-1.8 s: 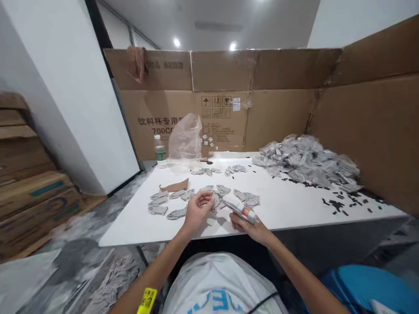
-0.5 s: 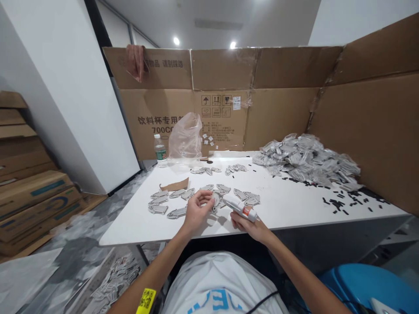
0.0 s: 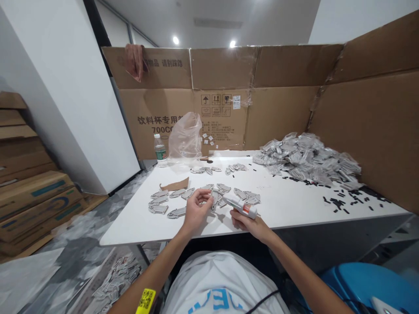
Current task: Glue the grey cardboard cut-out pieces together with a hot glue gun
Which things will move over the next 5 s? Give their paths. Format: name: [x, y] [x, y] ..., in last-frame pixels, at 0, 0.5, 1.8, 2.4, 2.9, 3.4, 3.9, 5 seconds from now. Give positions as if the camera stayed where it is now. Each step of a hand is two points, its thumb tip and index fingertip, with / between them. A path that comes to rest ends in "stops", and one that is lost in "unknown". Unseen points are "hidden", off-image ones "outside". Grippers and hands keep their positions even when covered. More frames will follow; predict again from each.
right hand: [229, 210]/[237, 225] [230, 212]/[230, 213] [234, 210]/[236, 217] stops

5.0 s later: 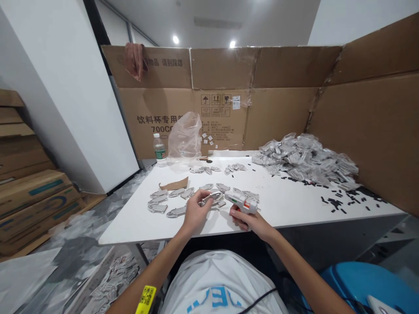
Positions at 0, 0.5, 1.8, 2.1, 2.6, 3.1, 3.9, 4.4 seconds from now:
grey cardboard cut-out assembly: [212, 197] [209, 193] [211, 194] [211, 196] [220, 212] [221, 211] [217, 209] [217, 208]
left hand: [214, 197]/[213, 196] [213, 196]/[208, 191] [214, 197]/[211, 191] [210, 198]/[211, 193] [222, 220]/[226, 209] [224, 217]/[229, 208] [221, 212]/[220, 208] [217, 208]/[214, 201]

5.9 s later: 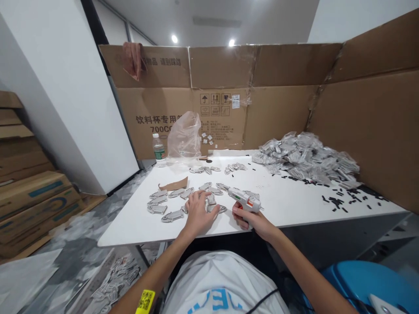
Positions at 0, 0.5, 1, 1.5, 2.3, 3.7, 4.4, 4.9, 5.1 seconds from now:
grey cardboard cut-out piece: [206, 186] [203, 184] [206, 182] [211, 186] [213, 197] stops
left hand: [217, 206]/[212, 196] [208, 184]/[205, 179] [206, 182]/[208, 181] [214, 185]/[211, 185] [219, 196]/[217, 196] stops

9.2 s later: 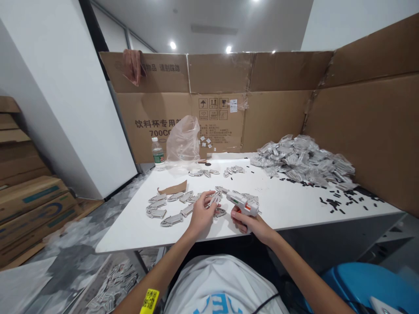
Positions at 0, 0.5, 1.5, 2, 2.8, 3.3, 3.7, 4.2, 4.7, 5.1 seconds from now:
white hot glue gun: [244, 204] [243, 204] [242, 207] [243, 207] [242, 205] [251, 202] [252, 201] [251, 201] [249, 202] [245, 205]
right hand: [232, 211]/[235, 218] [232, 212]/[235, 218] [229, 211]/[235, 221] [230, 211]/[237, 227] [230, 212]/[231, 217] [238, 209]/[236, 215] [239, 205]/[239, 213] [239, 206]/[239, 213] [236, 209]/[237, 216] [232, 212]/[236, 222]

